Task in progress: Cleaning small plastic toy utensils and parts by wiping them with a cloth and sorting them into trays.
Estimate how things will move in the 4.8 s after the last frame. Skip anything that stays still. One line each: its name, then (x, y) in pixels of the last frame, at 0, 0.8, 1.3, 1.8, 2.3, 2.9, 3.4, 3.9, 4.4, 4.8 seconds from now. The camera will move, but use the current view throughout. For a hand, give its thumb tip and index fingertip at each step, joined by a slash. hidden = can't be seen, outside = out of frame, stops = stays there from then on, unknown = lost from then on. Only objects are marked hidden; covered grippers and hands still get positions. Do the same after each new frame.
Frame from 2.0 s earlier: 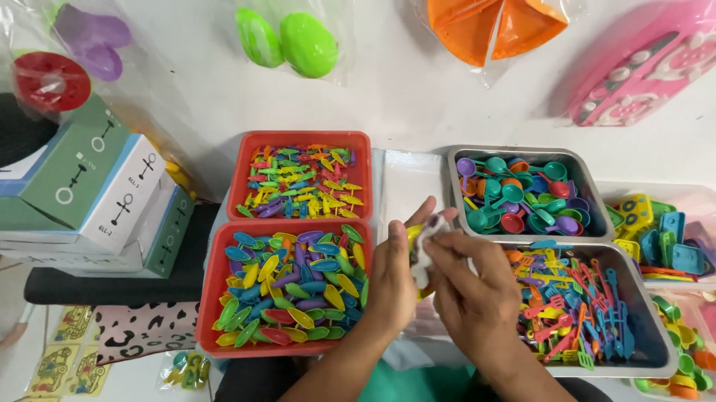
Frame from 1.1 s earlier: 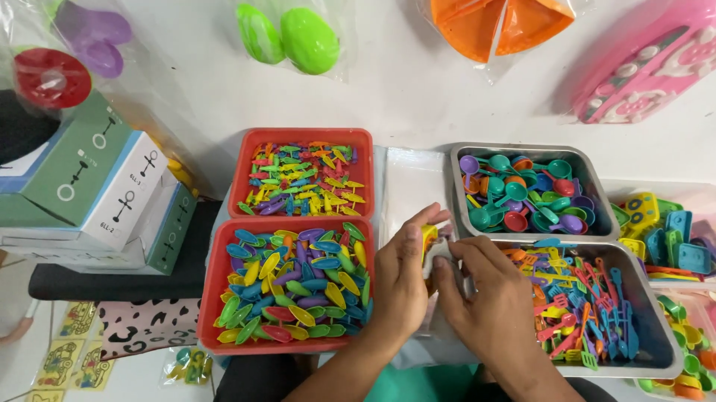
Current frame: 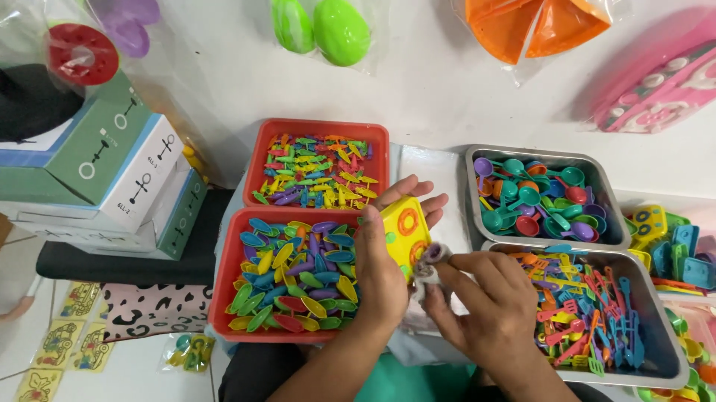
white and purple cloth: (430, 271) (446, 275) (443, 250) (442, 243) (415, 260) (448, 245) (440, 235) (406, 256) (439, 264) (411, 279)
yellow toy stove: (405, 234) (434, 236) (443, 229) (415, 229) (390, 229) (420, 272) (411, 259) (386, 231) (391, 228) (396, 226)
left hand: (367, 211)/(414, 179) (417, 243)/(458, 200) (395, 222)/(467, 204) (429, 227)/(469, 210) (335, 197)/(382, 170) (394, 210)/(460, 205) (395, 201)/(437, 193) (351, 197)/(389, 185) (416, 229)/(454, 201) (348, 195)/(407, 179)
right hand: (430, 287)/(437, 270) (449, 271)/(444, 258) (443, 277)/(435, 258) (449, 270)/(448, 244) (416, 286)/(409, 269) (436, 280)/(429, 256) (432, 268)/(426, 231) (405, 292)/(397, 273) (439, 270)/(429, 224) (428, 288)/(410, 262)

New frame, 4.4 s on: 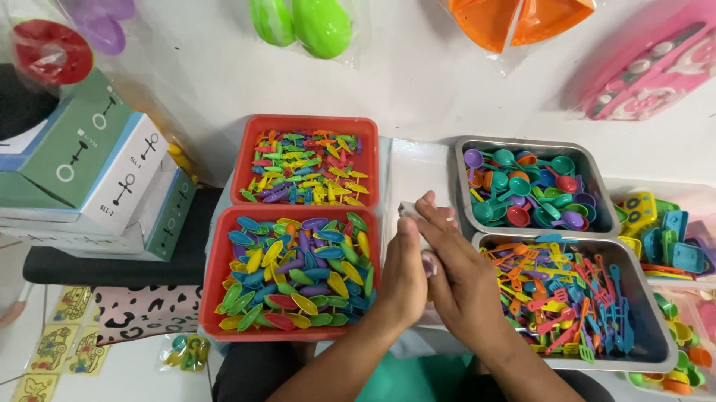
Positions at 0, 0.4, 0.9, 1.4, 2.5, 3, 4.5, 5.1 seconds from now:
white and purple cloth: (425, 257) (398, 273) (419, 277) (392, 277) (480, 240) (438, 263) (397, 269) (417, 250)
yellow toy stove: (377, 223) (382, 220) (387, 238) (368, 224) (415, 249) (419, 284) (383, 218) (404, 225)
left hand: (401, 223)/(439, 193) (331, 191)/(391, 173) (342, 190)/(394, 171) (324, 185)/(356, 180) (391, 199)/(431, 188) (412, 214)/(436, 194) (310, 210)/(392, 183) (359, 214)/(417, 179)
right hand: (425, 263)/(414, 217) (415, 282)/(396, 256) (399, 295)/(405, 246) (405, 319)/(375, 270) (497, 225)/(484, 213) (440, 289)/(420, 238) (413, 317)/(382, 262) (421, 298)/(415, 227)

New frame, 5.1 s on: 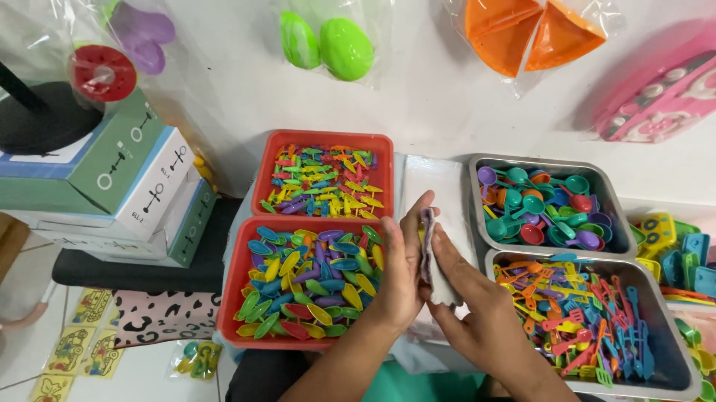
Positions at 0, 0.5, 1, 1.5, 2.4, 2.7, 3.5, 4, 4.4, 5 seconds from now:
white and purple cloth: (434, 262) (501, 240) (500, 244) (462, 254) (456, 262) (464, 259) (463, 260) (454, 268) (466, 262) (464, 269)
yellow toy stove: (422, 237) (466, 251) (452, 251) (437, 243) (433, 242) (436, 242) (442, 243) (431, 241) (440, 243) (447, 242)
left hand: (379, 224)/(435, 193) (445, 232)/(454, 201) (442, 229)/(455, 233) (431, 220)/(450, 212) (413, 218)/(454, 193) (418, 217)/(455, 197) (431, 220)/(472, 210) (414, 212)/(455, 199) (423, 217)/(464, 207) (434, 223)/(473, 213)
right hand: (436, 310)/(433, 239) (495, 258)/(491, 223) (489, 256)/(486, 229) (463, 288)/(452, 247) (465, 297)/(447, 245) (467, 283)/(454, 247) (467, 286)/(456, 239) (455, 291)/(446, 252) (458, 281)/(450, 244) (461, 284)/(454, 247)

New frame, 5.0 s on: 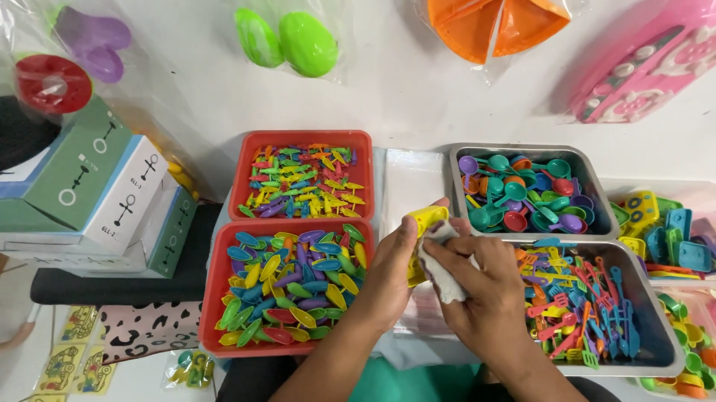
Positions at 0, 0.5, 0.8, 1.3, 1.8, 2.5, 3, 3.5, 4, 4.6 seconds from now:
white and purple cloth: (443, 262) (442, 267) (433, 273) (482, 259) (439, 293) (436, 295) (462, 281) (491, 260) (468, 262) (473, 276)
yellow toy stove: (424, 237) (425, 234) (422, 236) (413, 240) (431, 237) (427, 237) (439, 227) (418, 244) (435, 252) (434, 253)
left hand: (408, 219)/(451, 205) (404, 218)/(448, 202) (389, 213)/(449, 206) (384, 211)/(428, 201) (408, 222)/(450, 212) (398, 217)/(445, 206) (423, 237)/(446, 200) (393, 219)/(431, 195) (418, 229)/(456, 214) (417, 227)/(456, 216)
right hand: (441, 277)/(432, 240) (434, 292)/(422, 252) (437, 305)/(416, 257) (503, 238)/(487, 231) (434, 291)/(422, 253) (431, 301)/(417, 261) (445, 289)/(438, 243) (480, 262)/(471, 229) (455, 273)/(449, 228) (456, 272)/(454, 237)

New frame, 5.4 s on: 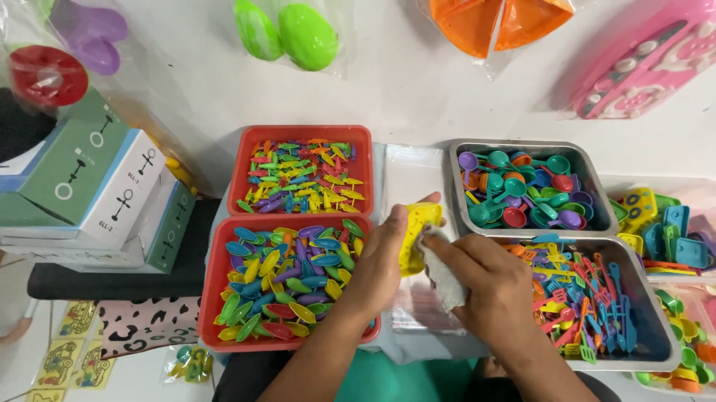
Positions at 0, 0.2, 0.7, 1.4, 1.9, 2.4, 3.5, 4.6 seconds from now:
white and purple cloth: (443, 271) (438, 282) (454, 266) (428, 290) (429, 312) (435, 293) (440, 303) (559, 221)
yellow toy stove: (418, 234) (421, 232) (419, 236) (417, 227) (409, 226) (421, 226) (417, 231) (406, 217)
left hand: (391, 209)/(436, 194) (402, 212)/(441, 200) (392, 210)/(438, 194) (380, 208)/(433, 186) (383, 225)/(430, 186) (397, 219)/(437, 190) (385, 224)/(426, 184) (469, 219)/(458, 184)
right hand: (435, 281)/(424, 243) (445, 286)/(430, 241) (441, 276)/(433, 231) (418, 296)/(410, 255) (429, 272)/(415, 271) (430, 290)/(421, 252) (420, 295)/(411, 283) (562, 210)/(559, 195)

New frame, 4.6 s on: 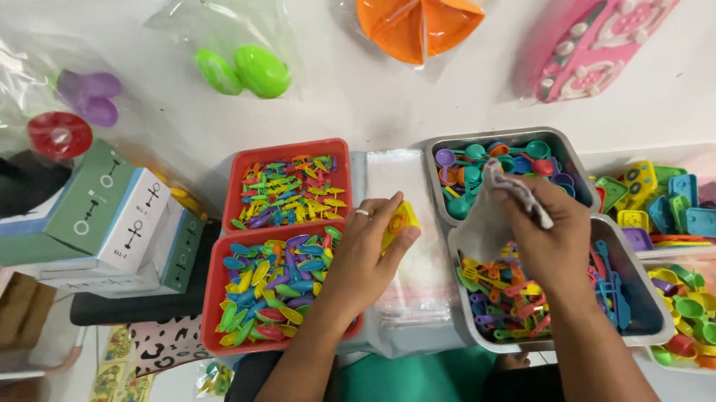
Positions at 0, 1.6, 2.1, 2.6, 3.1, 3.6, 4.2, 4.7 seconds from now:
white and purple cloth: (494, 212) hidden hidden (314, 258) (354, 234) (364, 228) (385, 228) (378, 233)
yellow toy stove: (399, 224) (379, 198) stops
small yellow toy cup: hidden hidden hidden (653, 250) (374, 248) (395, 246) (415, 254) (407, 250)
right hand: (497, 201)/(490, 188) outside (678, 324)/(677, 316) (682, 252)/(658, 245) (360, 274)/(374, 244) (410, 257)/(404, 230) (425, 286)/(408, 222) (409, 280)/(399, 236)

